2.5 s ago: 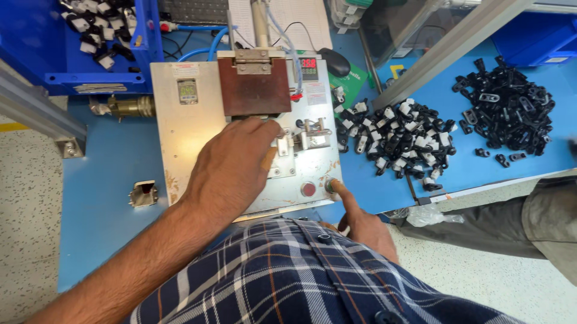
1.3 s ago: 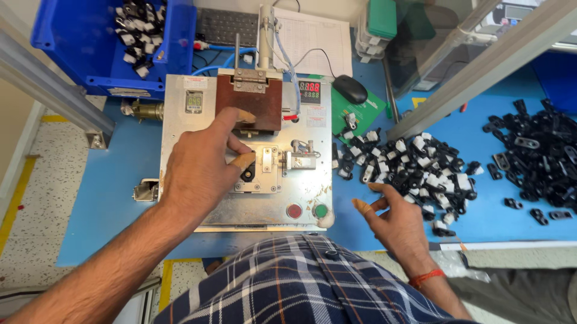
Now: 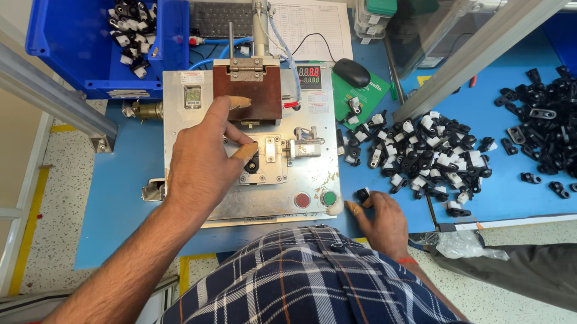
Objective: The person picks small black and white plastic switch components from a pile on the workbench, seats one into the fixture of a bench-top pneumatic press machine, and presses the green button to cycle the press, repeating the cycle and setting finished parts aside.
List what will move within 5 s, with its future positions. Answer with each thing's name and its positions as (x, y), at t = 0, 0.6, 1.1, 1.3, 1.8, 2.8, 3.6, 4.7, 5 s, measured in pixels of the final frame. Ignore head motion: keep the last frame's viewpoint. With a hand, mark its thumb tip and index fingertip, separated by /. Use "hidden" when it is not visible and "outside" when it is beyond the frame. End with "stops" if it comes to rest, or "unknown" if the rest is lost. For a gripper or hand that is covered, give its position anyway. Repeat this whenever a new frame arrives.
black and white plastic switch component: (252, 163) (252, 163) (242, 150) (243, 151) hidden hidden hidden hidden hidden
black and white plastic switch component: (363, 195) (349, 216) (334, 238) (323, 228) (293, 201) (253, 159) stops
left hand: (252, 149)/(243, 106) (245, 168)/(240, 122) (239, 163)/(236, 117) (239, 158)/(238, 110) (230, 136)/(233, 101) unknown
right hand: (354, 206)/(370, 206) (324, 235)/(340, 193) (306, 240)/(321, 210) (300, 235)/(298, 220) (265, 200)/(280, 191) (244, 174)/(269, 156) (300, 246)/(330, 198) (356, 183)/(372, 170) (358, 154)/(368, 140)

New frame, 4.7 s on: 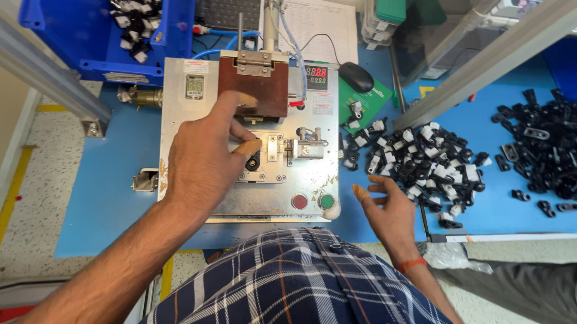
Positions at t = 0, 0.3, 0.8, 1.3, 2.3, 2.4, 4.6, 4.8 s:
black and white plastic switch component: hidden hidden hidden (377, 165) (356, 242) (334, 245) (251, 157) (251, 157)
black and white plastic switch component: hidden hidden hidden (364, 164) (340, 213) stops
left hand: (254, 145)/(244, 107) (259, 143)/(249, 106) (261, 144)/(254, 102) (252, 147)/(249, 105) (218, 178)/(221, 137) (218, 178)/(220, 138) unknown
right hand: (354, 189)/(371, 177) (357, 160)/(368, 146) (348, 160)/(370, 150) (382, 168)/(378, 159) (331, 233)/(348, 203) (308, 246)/(328, 205) (244, 184)/(269, 165) (265, 232)/(304, 200)

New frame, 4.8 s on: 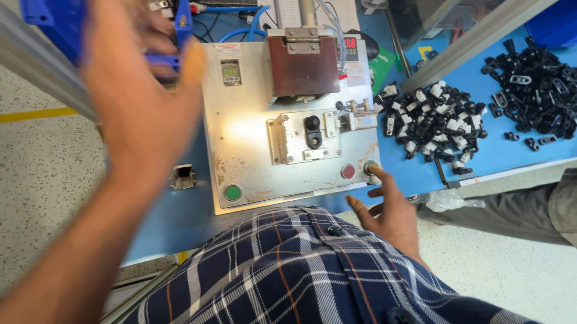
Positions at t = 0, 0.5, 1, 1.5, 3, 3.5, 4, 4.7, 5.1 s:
black and white plastic switch component: (313, 131) (313, 131) (313, 131) (313, 131) (313, 131) (313, 131) (311, 130) (236, 97) hidden
black and white plastic switch component: (389, 174) (389, 174) (389, 174) (389, 174) (419, 156) (383, 213) (355, 209) (319, 131) (316, 131)
left hand: (188, 57)/(153, 20) (336, 140)/(338, 116) (335, 121)/(337, 101) (338, 120)/(330, 89) (338, 127)/(338, 94) (322, 151)/(318, 123) (328, 132)/(327, 106) (227, 77)/(199, 41) (177, 94)/(164, 64)
right hand: (345, 200)/(373, 166) (359, 210)/(380, 164) (377, 213)/(382, 160) (402, 163)/(409, 159) (415, 158)/(409, 144) (375, 216)/(377, 171) (382, 205)/(369, 194) (314, 128)/(325, 117) (306, 124)/(314, 113)

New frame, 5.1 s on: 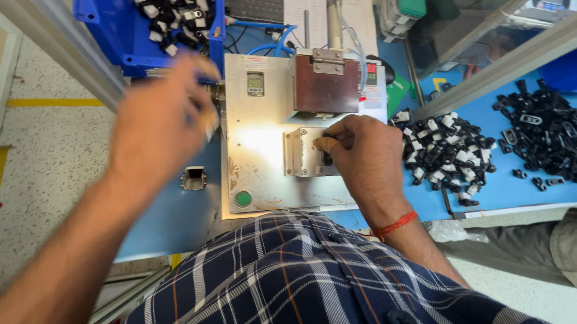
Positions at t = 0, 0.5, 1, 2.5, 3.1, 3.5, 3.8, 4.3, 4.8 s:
left hand: (203, 101)/(196, 72) (244, 73)/(209, 51) (385, 175)/(378, 83) (353, 142)/(367, 96) (356, 142)/(364, 94) (358, 140)/(364, 96) (354, 141)/(361, 97) (355, 155)/(358, 117) (350, 173)/(352, 129)
right hand: (321, 142)/(330, 132) (355, 221)/(384, 192) (359, 230)/(388, 187) (416, 182)/(422, 168) (410, 160)/(419, 151) (386, 157)/(387, 136) (382, 155)/(387, 144) (379, 160)/(381, 145) (420, 184)/(412, 168)

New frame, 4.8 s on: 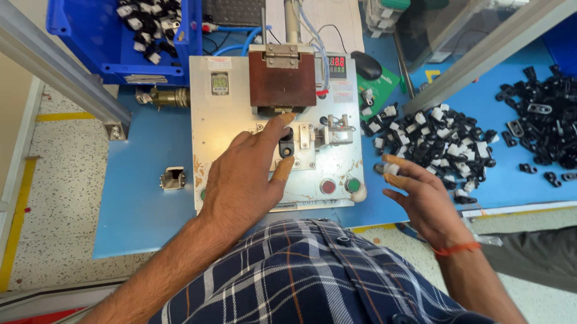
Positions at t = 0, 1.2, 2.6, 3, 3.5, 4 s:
black and white plastic switch component: (387, 169) (331, 220) (286, 145) stops
left hand: (289, 165)/(288, 119) (292, 142)/(294, 93) (143, 43)/outside (270, 157)/(271, 125) (290, 136)/(293, 116) (295, 132)/(291, 101)
right hand: (389, 178)/(384, 161) (350, 221)/(336, 208) (324, 185)/(341, 171) (328, 229)/(354, 185) (342, 229)/(359, 182) (377, 202)/(385, 181)

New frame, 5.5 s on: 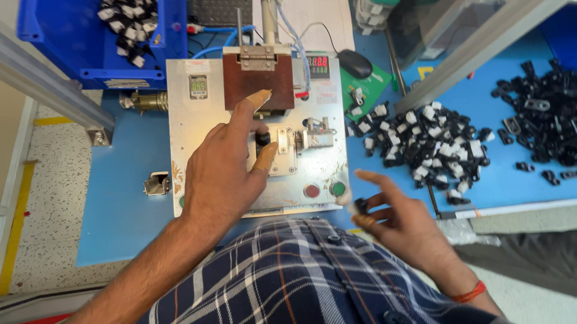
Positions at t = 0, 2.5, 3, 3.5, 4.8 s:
black and white plastic switch component: (358, 207) (263, 148) stops
right hand: (358, 217)/(365, 173) (290, 169)/(308, 153) (310, 238)/(336, 188) (324, 238)/(339, 188) (395, 170)/(408, 163)

